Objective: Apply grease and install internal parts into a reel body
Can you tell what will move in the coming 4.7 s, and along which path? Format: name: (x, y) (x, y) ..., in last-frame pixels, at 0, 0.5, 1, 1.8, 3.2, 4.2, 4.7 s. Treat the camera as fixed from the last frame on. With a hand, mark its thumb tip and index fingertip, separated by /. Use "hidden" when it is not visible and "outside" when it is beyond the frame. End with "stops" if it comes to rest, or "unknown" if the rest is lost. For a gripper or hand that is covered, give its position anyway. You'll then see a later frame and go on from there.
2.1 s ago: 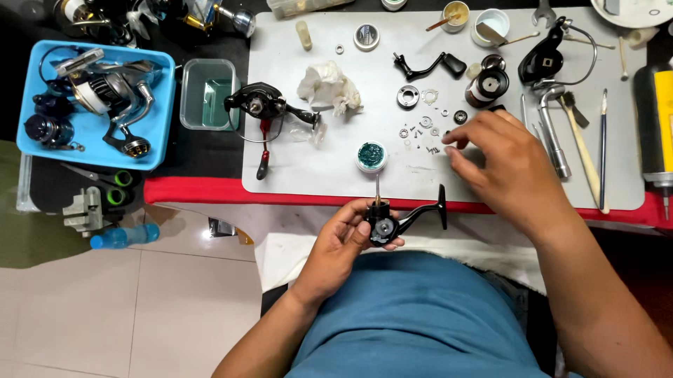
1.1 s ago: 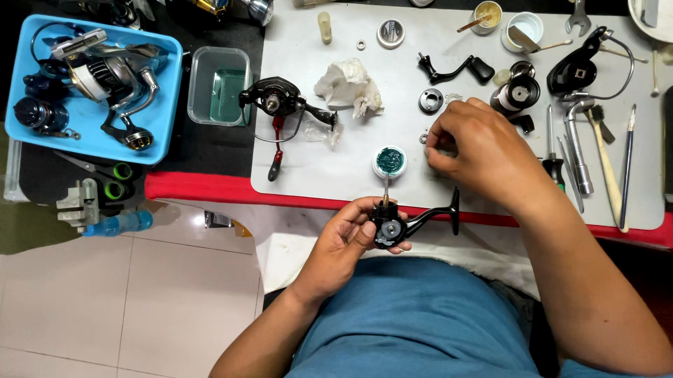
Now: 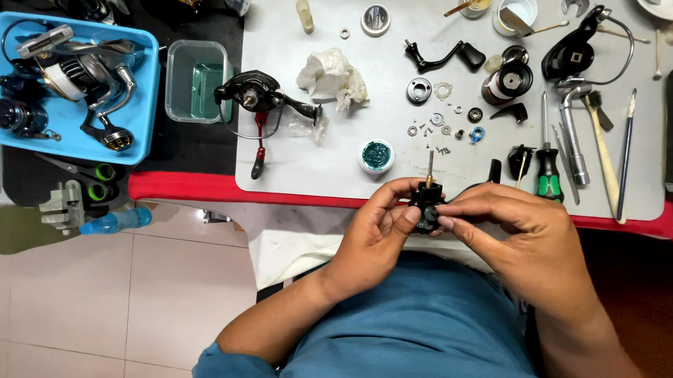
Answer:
black reel body with shaft: (427, 208) (428, 208) (431, 209) (429, 208) (445, 211) stops
left hand: (417, 211)/(427, 186) (416, 210)/(427, 185) (421, 212)/(429, 186) (419, 213)/(426, 184) (445, 239)/(437, 195) stops
right hand: (440, 224)/(441, 210) (451, 225)/(450, 209) (446, 221)/(443, 211) (441, 217)/(445, 206) (454, 218)/(468, 223) (455, 220)/(466, 222) (457, 223)/(473, 227)

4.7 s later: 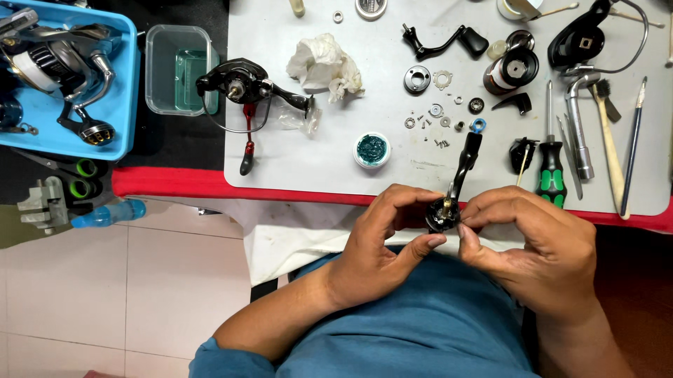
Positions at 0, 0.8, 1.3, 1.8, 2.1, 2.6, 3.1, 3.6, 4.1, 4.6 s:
black reel body with shaft: (443, 213) (445, 217) (442, 217) (425, 207) (418, 204) (414, 203) (418, 207) (424, 215) (433, 223) (433, 223)
thin metal washer: hidden (467, 218) (472, 211) (481, 185) (466, 172) (465, 168) stops
left hand: (440, 238)/(437, 196) (436, 236)/(436, 202) (430, 232)/(436, 203) (413, 220)/(421, 192) (409, 217)/(415, 190) (404, 216)/(412, 191) (408, 218)/(415, 193) (414, 224)/(429, 198) (424, 235)/(446, 210) (423, 232)/(445, 208)
right hand: (455, 223)/(471, 227) (480, 226)/(501, 216) (479, 219)/(480, 210) (486, 191)/(486, 184) (468, 179)/(467, 172) (468, 173)/(467, 167) (477, 174)/(475, 162) (498, 174)/(499, 170) (452, 243)/(451, 221) (461, 241)/(461, 217)

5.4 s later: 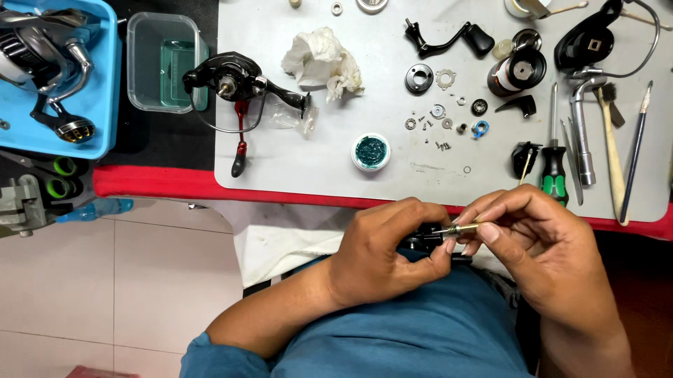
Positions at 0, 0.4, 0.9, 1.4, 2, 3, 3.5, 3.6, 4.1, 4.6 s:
black reel body with shaft: (423, 239) (424, 246) (400, 230) (394, 229) (404, 216) (440, 203) stops
thin metal washer: (467, 169) (467, 169) (467, 169) (470, 168) (484, 208) (513, 196) (502, 199) (495, 200) hidden hidden
small silver ball bearing: (456, 230) (457, 234) (481, 194) stops
left hand: (449, 239)/(445, 225) (447, 236)/(452, 229) (423, 224)/(420, 217) (422, 226)/(416, 217) (437, 218)/(432, 210) (475, 204)/(471, 196) (473, 205)/(471, 196) (471, 208)/(474, 194) stops
right hand: (481, 228)/(484, 228) (459, 247)/(463, 229) (480, 198)/(484, 187) (476, 171)/(477, 164) (487, 211)/(501, 199) (504, 202)/(512, 193) (497, 205)/(508, 197) (491, 209)/(499, 203) (484, 212)/(490, 199) (486, 219)/(492, 198)

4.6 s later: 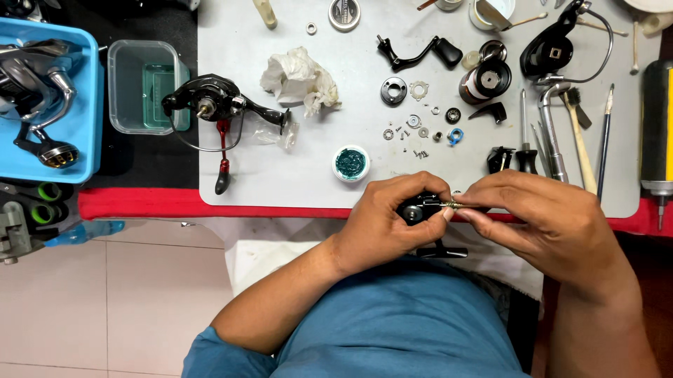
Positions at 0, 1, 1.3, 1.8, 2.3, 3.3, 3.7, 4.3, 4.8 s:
small silver ball bearing: (457, 193) hidden hidden hidden (493, 201) (456, 206) (455, 205) (455, 210) (455, 211)
right hand: (463, 221)/(466, 201) (457, 215)/(458, 200) (450, 211)/(461, 203) (447, 210)/(457, 193) (491, 205)/(501, 195) (461, 218)/(463, 201) (469, 215)/(469, 200) (464, 221)/(469, 205) (466, 221)/(473, 206)

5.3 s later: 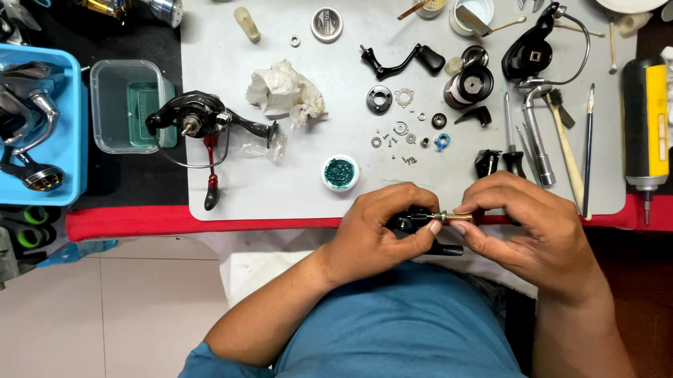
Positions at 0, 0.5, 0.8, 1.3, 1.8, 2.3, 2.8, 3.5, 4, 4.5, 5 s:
black reel body with shaft: (409, 220) (416, 217) (426, 224) (425, 221) (424, 220) (424, 219) (424, 218) (422, 220) (422, 219) (419, 216) (414, 210)
left hand: (438, 224)/(435, 213) (438, 235)/(439, 204) (441, 246)/(450, 217) (440, 236)/(446, 218) (438, 236)/(446, 218) (439, 235)/(444, 217) (441, 236)/(446, 217) (434, 232)/(446, 216) (436, 232)/(444, 217) (436, 231)/(440, 216) (431, 228)/(435, 209)
right hand: (458, 228)/(461, 210) (455, 231)/(460, 218) (453, 240)/(463, 224) (448, 241)/(450, 224) (448, 237)/(449, 223) (448, 237)/(450, 220) (450, 234)/(453, 227) (438, 239)/(450, 227) (430, 234)/(448, 223) (474, 169)/(477, 149) (449, 153)/(442, 142)

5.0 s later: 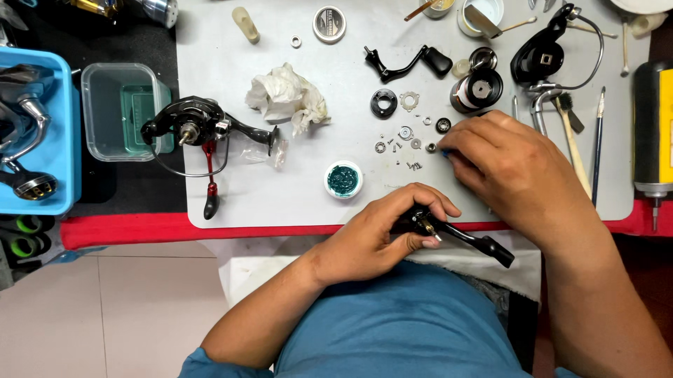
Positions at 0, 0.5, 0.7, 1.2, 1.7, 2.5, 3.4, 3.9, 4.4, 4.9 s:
blue ring-shaped part: (446, 151) (487, 227) (467, 239) (437, 223) (436, 221) (444, 222) (445, 222) (443, 223) (441, 220) (438, 219)
left hand: (436, 238)/(441, 218) (426, 223)/(444, 202) (429, 224)/(443, 204) (428, 225)/(441, 205) (431, 225)/(443, 209) (436, 229)/(443, 214) (435, 227)/(440, 213) (437, 228)/(443, 212) (436, 227)/(440, 213) (434, 226)/(435, 201)
right hand: (454, 158)/(447, 147) (482, 242)/(501, 203) (456, 250)/(476, 221) (436, 230)/(447, 214) (439, 239)/(446, 215) (446, 243)/(458, 217) (451, 243)/(458, 222) (453, 243)/(454, 227) (451, 237)/(462, 221) (448, 237)/(455, 222)

